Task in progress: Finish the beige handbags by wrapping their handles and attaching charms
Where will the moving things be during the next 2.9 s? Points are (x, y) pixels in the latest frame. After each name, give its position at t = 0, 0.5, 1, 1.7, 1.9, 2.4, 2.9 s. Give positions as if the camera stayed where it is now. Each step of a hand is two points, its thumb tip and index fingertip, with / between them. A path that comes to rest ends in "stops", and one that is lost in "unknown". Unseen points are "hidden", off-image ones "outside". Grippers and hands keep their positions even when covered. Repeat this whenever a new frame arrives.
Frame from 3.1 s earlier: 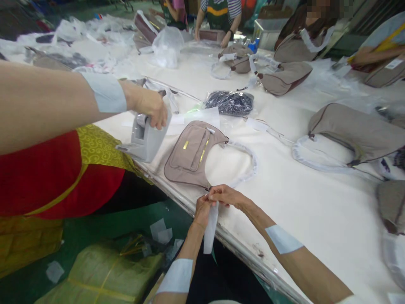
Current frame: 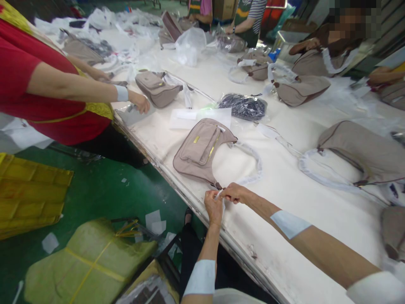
white wrapping paper strip: (220, 199) (224, 221) (223, 222) (226, 224) (228, 226) (229, 226) (224, 224)
left hand: (223, 192)/(221, 195) (224, 195)/(224, 195) (230, 196)/(226, 196) (235, 199)/(231, 198) stops
right hand: (222, 197)/(226, 198) (226, 198)/(230, 201) (227, 194)/(233, 201) (231, 196)/(229, 200) (231, 197)/(230, 200) (238, 201)/(231, 196) (234, 200)/(231, 202)

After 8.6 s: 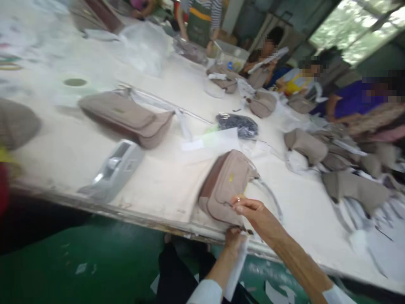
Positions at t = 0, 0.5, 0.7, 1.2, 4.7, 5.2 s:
white wrapping paper strip: (237, 266) (262, 280) (264, 282) (265, 280) (270, 293) (276, 288)
small piece of clear tape: (235, 201) (289, 266) (284, 262) (267, 248) hidden hidden
left hand: (237, 225)/(239, 226) (261, 245)/(258, 243) (263, 246)/(257, 243) (264, 246)/(258, 244) (260, 250)/(265, 255) (264, 248)/(268, 251)
right hand: (238, 210)/(236, 212) (299, 276)/(291, 276) (291, 271)/(286, 273) (274, 257)/(272, 258) (263, 258)/(267, 257) (266, 256)/(268, 255)

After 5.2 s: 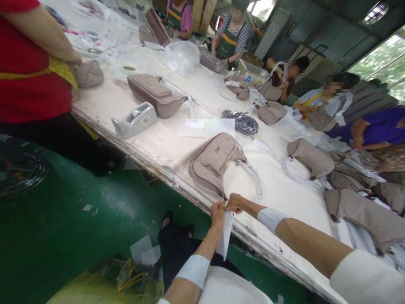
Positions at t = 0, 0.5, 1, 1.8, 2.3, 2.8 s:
white wrapping paper strip: (226, 234) (226, 231) (225, 228) (219, 226) (212, 227) (215, 215)
left hand: (227, 204)/(229, 207) (228, 202)/(228, 203) (228, 202)/(226, 201) (222, 202)/(218, 202) (211, 199)/(212, 203) (214, 223)/(211, 221)
right hand: (226, 211)/(228, 209) (225, 209)/(234, 209) (233, 207)/(231, 211) (225, 204)/(221, 208) (220, 204)/(219, 208) unknown

